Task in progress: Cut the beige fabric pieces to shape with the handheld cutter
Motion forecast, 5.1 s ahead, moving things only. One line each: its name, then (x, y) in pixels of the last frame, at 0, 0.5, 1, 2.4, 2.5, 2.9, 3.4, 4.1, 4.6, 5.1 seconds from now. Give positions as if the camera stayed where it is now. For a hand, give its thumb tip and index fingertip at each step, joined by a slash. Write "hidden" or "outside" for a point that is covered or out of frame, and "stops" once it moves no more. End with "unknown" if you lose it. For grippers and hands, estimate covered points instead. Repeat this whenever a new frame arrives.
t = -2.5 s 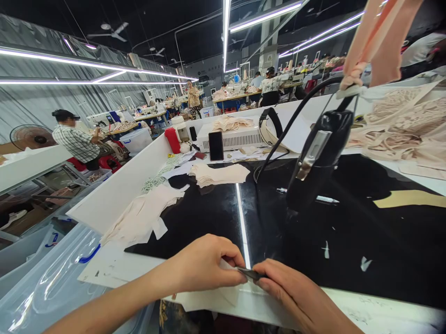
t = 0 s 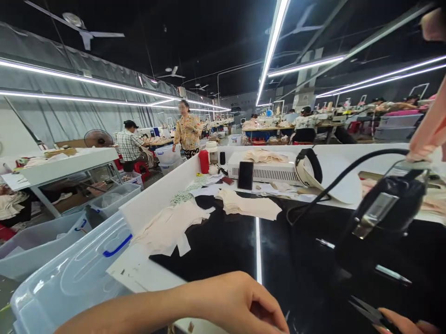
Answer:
beige fabric piece: (202, 328) (249, 314) (224, 247) (241, 203) (244, 204) stops
beige fabric piece: (171, 225) (171, 225) (171, 225) (171, 225) (171, 225) (171, 225) (171, 225) (182, 224) (197, 218) (226, 253)
left hand: outside (290, 333)/(274, 312) (228, 220)/(225, 223) (241, 193)/(243, 194) (244, 200)/(245, 196) (241, 210)/(241, 200) (240, 202)/(239, 194) (189, 205)/(186, 201) (206, 203)/(202, 209) (235, 227)/(227, 244)

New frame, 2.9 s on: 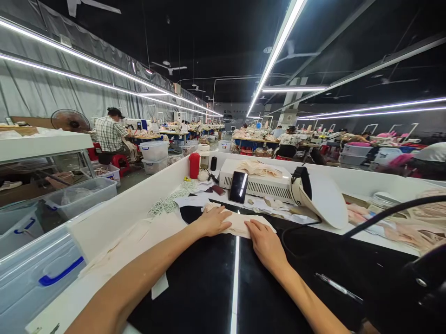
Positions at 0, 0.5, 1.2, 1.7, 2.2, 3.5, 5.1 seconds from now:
black handheld electric cutter: (415, 292) (415, 292) (415, 292) (415, 292) (415, 292) (415, 292) (443, 296)
beige fabric piece: (143, 234) (143, 234) (160, 241) (183, 243) (219, 305) outside (214, 329)
left hand: (230, 227)/(231, 214) (230, 218)/(229, 208) (172, 216)/(169, 211) (194, 221)/(188, 227) (230, 262)/(215, 279) (238, 312)/(227, 311) outside
right hand: (245, 233)/(245, 223) (247, 235)/(242, 225) (230, 289)/(219, 282) (229, 269)/(216, 269) unknown

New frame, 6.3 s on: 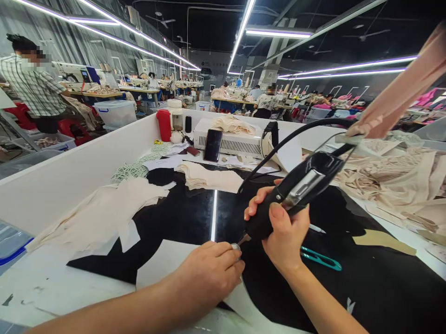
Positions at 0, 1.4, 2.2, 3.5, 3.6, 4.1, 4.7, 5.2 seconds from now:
black handheld electric cutter: (293, 195) (295, 194) (297, 194) (288, 196) (288, 196) (346, 213) (345, 224) (343, 223)
beige fabric piece: (181, 260) (178, 258) (179, 258) (177, 259) (177, 259) (165, 254) (180, 252) (179, 251)
left hand: (242, 272)/(243, 266) (240, 276)/(241, 264) (240, 272)/(240, 263) (237, 275)/(237, 264) (238, 274)/(237, 264) (223, 249)/(226, 242) (246, 306)/(249, 283) (248, 306)/(247, 281)
right hand: (267, 200)/(276, 188) (266, 202)/(275, 187) (266, 203)/(276, 188) (256, 202)/(268, 195) (257, 202)/(269, 195) (307, 221)/(315, 199) (304, 240)/(312, 213) (301, 239)/(309, 212)

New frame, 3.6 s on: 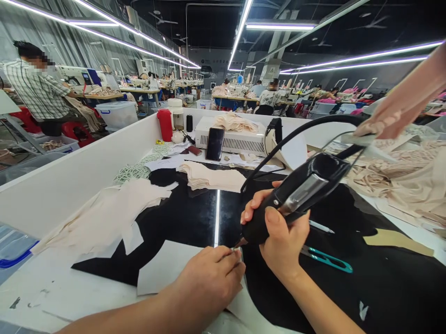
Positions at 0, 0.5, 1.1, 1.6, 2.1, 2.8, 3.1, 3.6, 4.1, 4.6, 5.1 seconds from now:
black handheld electric cutter: (295, 196) (363, 217) (365, 229) (362, 227) (364, 228) (361, 228) (376, 242) (385, 244) (374, 231) (334, 217) (355, 226)
beige fabric piece: (181, 261) (168, 256) (183, 253) stops
left hand: (243, 276)/(242, 266) (228, 251)/(230, 244) (253, 309)/(255, 286) (254, 309)/(252, 284) (251, 307)/(250, 283) (252, 309)/(251, 284) (252, 307)/(252, 282) (249, 299)/(250, 281) (247, 299)/(242, 284) (249, 303)/(245, 284) (248, 300)/(240, 285)
right hand: (262, 203)/(275, 196) (318, 224)/(326, 200) (315, 244)/(322, 214) (312, 243)/(319, 214) (315, 242)/(321, 213) (311, 241)/(321, 215) (317, 253)/(322, 223) (324, 252)/(333, 222) (325, 238)/(332, 211) (288, 224)/(304, 204) (307, 229)/(323, 208)

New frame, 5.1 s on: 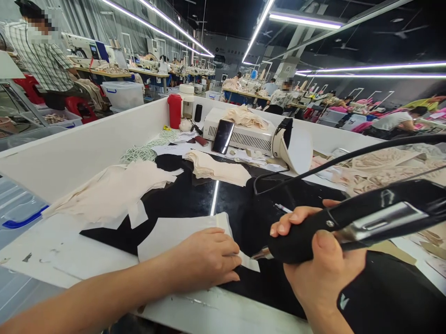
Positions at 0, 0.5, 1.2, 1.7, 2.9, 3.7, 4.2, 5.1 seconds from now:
black handheld electric cutter: (359, 221) (362, 225) (368, 234) (363, 229) (311, 196) (298, 192) (302, 193) (304, 204)
beige fabric piece: (183, 234) (182, 233) (182, 233) (183, 231) (211, 261) (204, 262) stops
left hand: (240, 281)/(234, 268) (239, 282)/(240, 266) (239, 280)/(235, 267) (238, 265)/(239, 256) (230, 251)/(242, 239) (224, 252)/(236, 240) (226, 252)/(234, 240) (222, 253)/(238, 237)
right hand: (312, 220)/(328, 204) (316, 229)/(325, 207) (322, 238)/(332, 213) (316, 230)/(328, 210) (282, 196)/(296, 193) (269, 197)/(284, 194) (274, 196)/(288, 194) (272, 206)/(286, 201)

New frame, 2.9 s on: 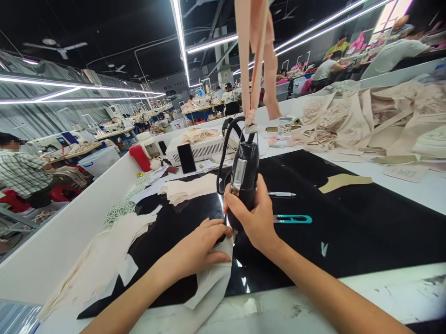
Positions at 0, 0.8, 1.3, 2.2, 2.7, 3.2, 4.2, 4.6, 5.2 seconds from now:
black handheld electric cutter: (243, 183) (232, 185) (236, 183) (237, 192) (235, 196) (237, 185) (253, 205) stops
beige fabric piece: (213, 280) (208, 285) (209, 286) (209, 289) (209, 291) (214, 297) (220, 274) stops
left hand: (228, 261)/(231, 243) (224, 264)/(230, 246) (225, 263)/(228, 247) (224, 266)/(231, 243) (225, 266)/(234, 239) (214, 268)/(220, 269) (214, 246)/(224, 246) (213, 252)/(222, 246) (215, 254)/(224, 247)
right hand: (223, 194)/(235, 185) (213, 201)/(225, 191) (217, 197)/(229, 190) (215, 207)/(226, 197) (214, 213)/(223, 202) (211, 206)/(227, 189) (225, 228)/(234, 204) (233, 227)/(238, 205) (236, 221)/(240, 200)

